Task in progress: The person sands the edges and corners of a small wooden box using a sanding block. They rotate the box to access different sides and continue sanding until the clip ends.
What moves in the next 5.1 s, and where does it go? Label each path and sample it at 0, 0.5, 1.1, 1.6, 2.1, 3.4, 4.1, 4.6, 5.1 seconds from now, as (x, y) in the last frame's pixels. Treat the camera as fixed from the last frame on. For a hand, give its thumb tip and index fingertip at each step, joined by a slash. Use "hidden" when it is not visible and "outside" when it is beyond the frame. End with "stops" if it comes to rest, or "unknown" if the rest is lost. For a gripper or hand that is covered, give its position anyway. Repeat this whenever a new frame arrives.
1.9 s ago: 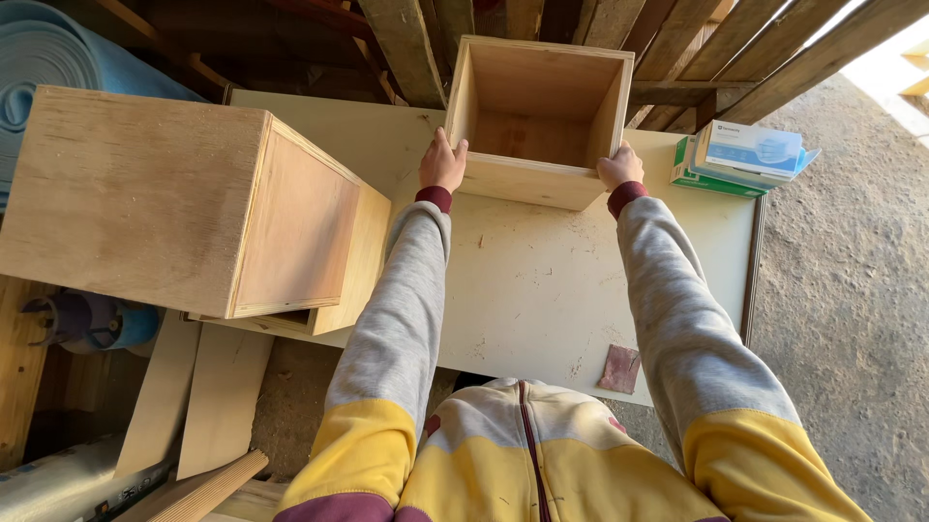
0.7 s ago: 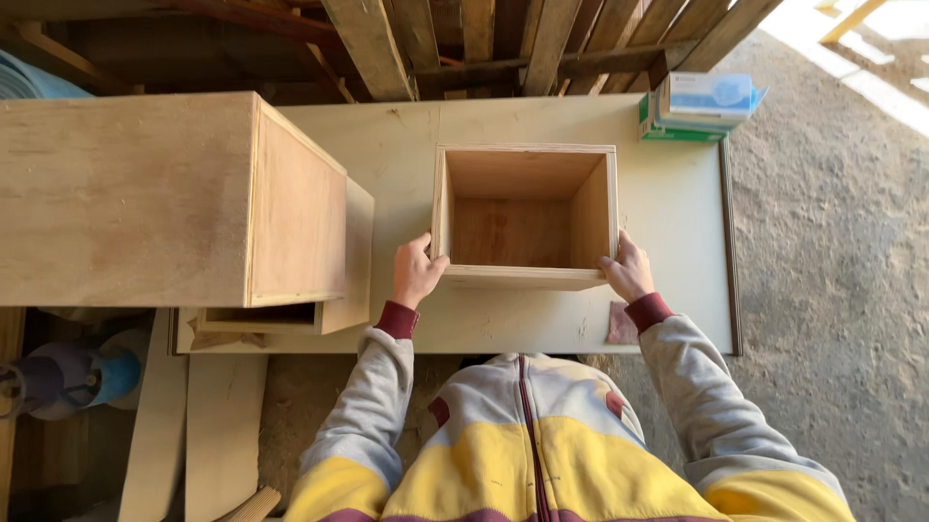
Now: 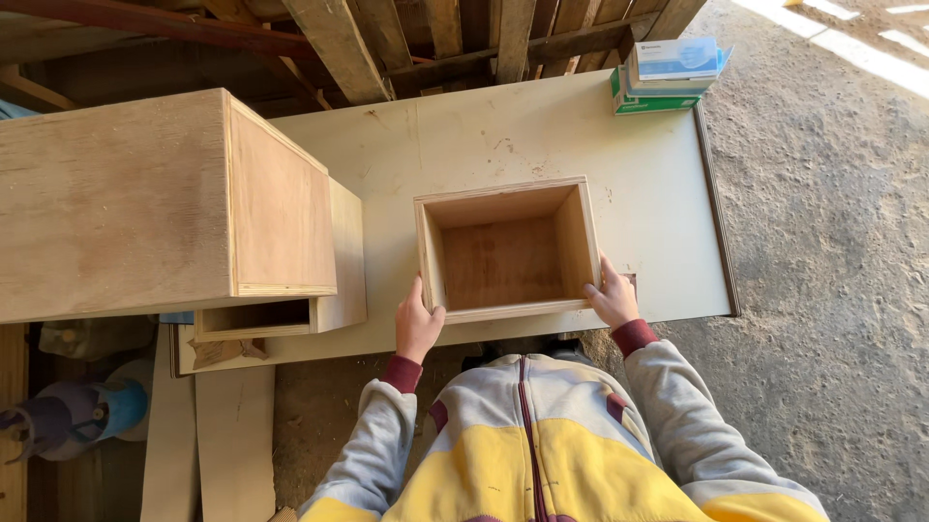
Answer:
small open plywood box: (507, 251) (487, 232) (504, 228) (497, 231) (491, 228) (523, 246) (527, 246) (535, 254) (535, 255)
reddish-brown sandpaper piece: (629, 283) (609, 267) (626, 272) (629, 279) (593, 231) (600, 258) (625, 261) (630, 240) (625, 219)
left hand: (436, 312)/(419, 275) (570, 270)/(560, 254) (580, 273)/(558, 267) (577, 276)/(557, 269) (556, 265)/(550, 257) (443, 270)/(423, 234) (450, 263)/(433, 234) (456, 235)/(443, 210) (455, 237)/(440, 212)
right hand: (585, 285)/(593, 246) (611, 274)/(611, 264) (597, 321)/(603, 272) (609, 293)/(611, 286) (592, 252)/(576, 228) (582, 267)/(587, 229) (599, 262)/(609, 223) (605, 245)/(620, 202) (601, 219)/(609, 182)

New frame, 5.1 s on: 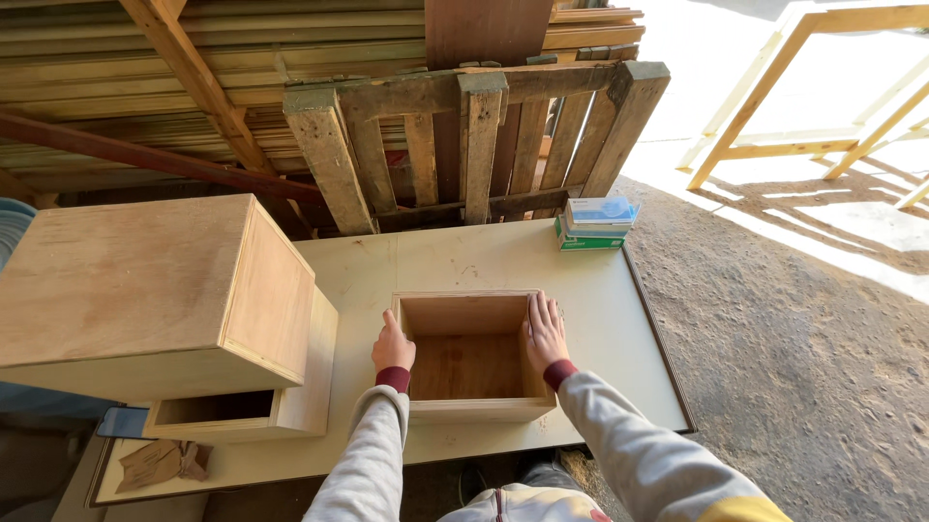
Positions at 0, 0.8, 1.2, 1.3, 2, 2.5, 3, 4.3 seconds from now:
reddish-brown sandpaper piece: (534, 313) (536, 296) (539, 341) (540, 352) (534, 298) (547, 352) (540, 293) (540, 334)
right hand: (526, 323)/(530, 293) (527, 302)/(536, 275) (527, 353)/(529, 323) (530, 366)/(533, 334) (524, 309)/(528, 281) (537, 363)/(542, 333) (530, 302)/(536, 273) (530, 348)/(531, 317)

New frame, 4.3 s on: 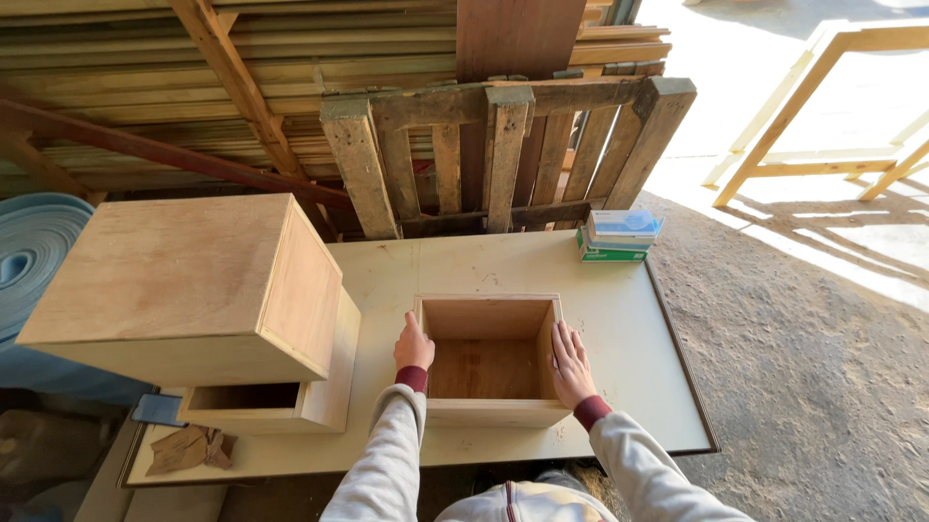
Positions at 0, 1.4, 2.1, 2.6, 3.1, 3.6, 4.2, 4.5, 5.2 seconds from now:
reddish-brown sandpaper piece: (559, 341) (561, 355) (556, 331) (558, 346) (556, 310) (557, 368) (553, 313) (557, 363) (555, 304)
right hand: (548, 355)/(550, 323) (551, 365)/(556, 335) (549, 342)/(551, 312) (546, 356)/(553, 326) (551, 322)/(554, 289) (549, 379)/(551, 346) (544, 326)/(548, 294) (548, 377)/(550, 346) (546, 313)/(553, 284)

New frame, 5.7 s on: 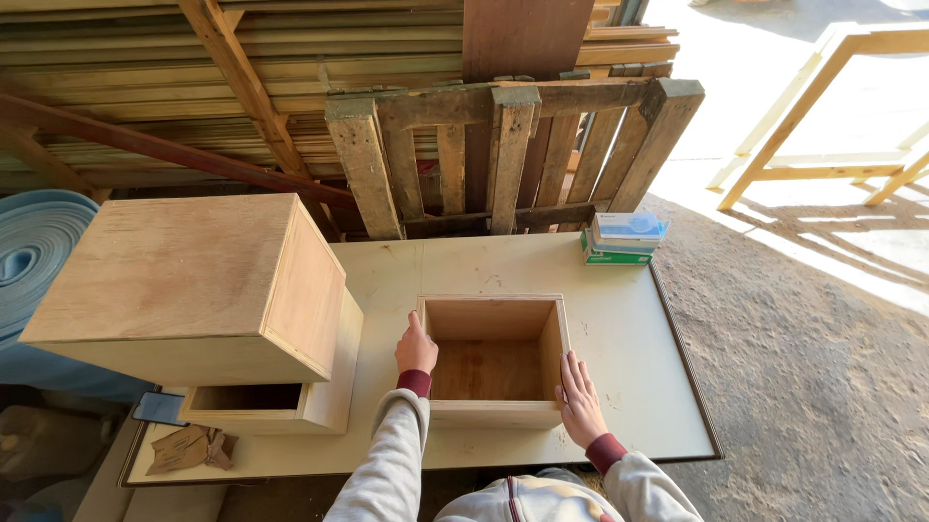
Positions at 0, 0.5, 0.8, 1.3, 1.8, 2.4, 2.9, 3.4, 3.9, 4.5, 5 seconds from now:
reddish-brown sandpaper piece: (568, 371) (560, 304) (559, 324) (562, 340) (553, 316) (558, 330) (553, 326) (563, 363) (557, 319) (560, 354) (559, 316)
right hand: (558, 385)/(561, 354) (549, 312)/(556, 284) (550, 337)/(551, 306) (550, 353)/(555, 322) (546, 333)/(545, 299) (545, 338)/(553, 310) (545, 342)/(546, 311) (549, 373)/(556, 342) (547, 330)/(551, 300) (550, 365)/(556, 336) (551, 329)/(554, 299)

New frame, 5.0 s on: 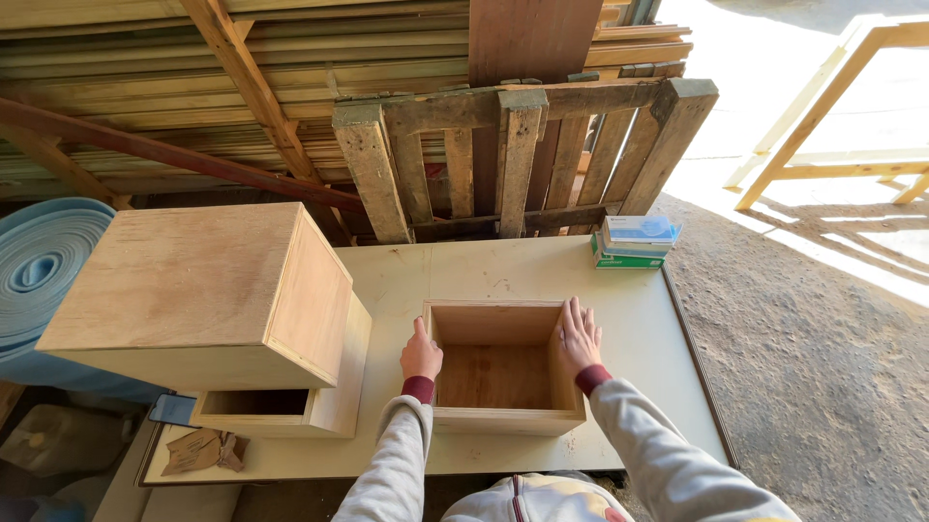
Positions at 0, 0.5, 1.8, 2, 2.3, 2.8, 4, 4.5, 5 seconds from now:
reddish-brown sandpaper piece: (569, 318) (573, 369) (567, 315) (564, 301) (568, 355) (568, 338) (563, 312) (568, 361) (563, 321)
right hand: (560, 331)/(564, 300) (561, 382)/(564, 352) (556, 323)/(566, 297) (553, 309)/(560, 283) (558, 367)/(561, 337) (556, 350)/(562, 321) (551, 323)/(558, 295) (555, 371)/(558, 341) (548, 331)/(558, 301)

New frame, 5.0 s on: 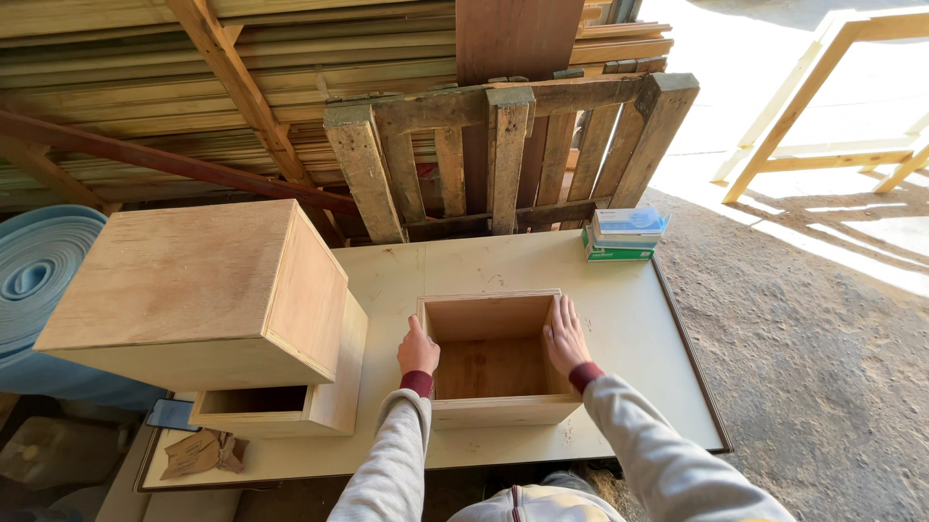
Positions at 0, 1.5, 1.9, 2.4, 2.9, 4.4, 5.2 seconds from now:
reddish-brown sandpaper piece: (559, 315) (558, 305) (568, 378) (559, 303) (566, 350) (559, 362) (563, 370)
right hand: (545, 325)/(553, 295) (544, 315)/(549, 286) (555, 395)/(557, 362) (544, 315)/(552, 286) (551, 363)/(553, 331) (553, 376)/(540, 351) (553, 387)/(546, 358)

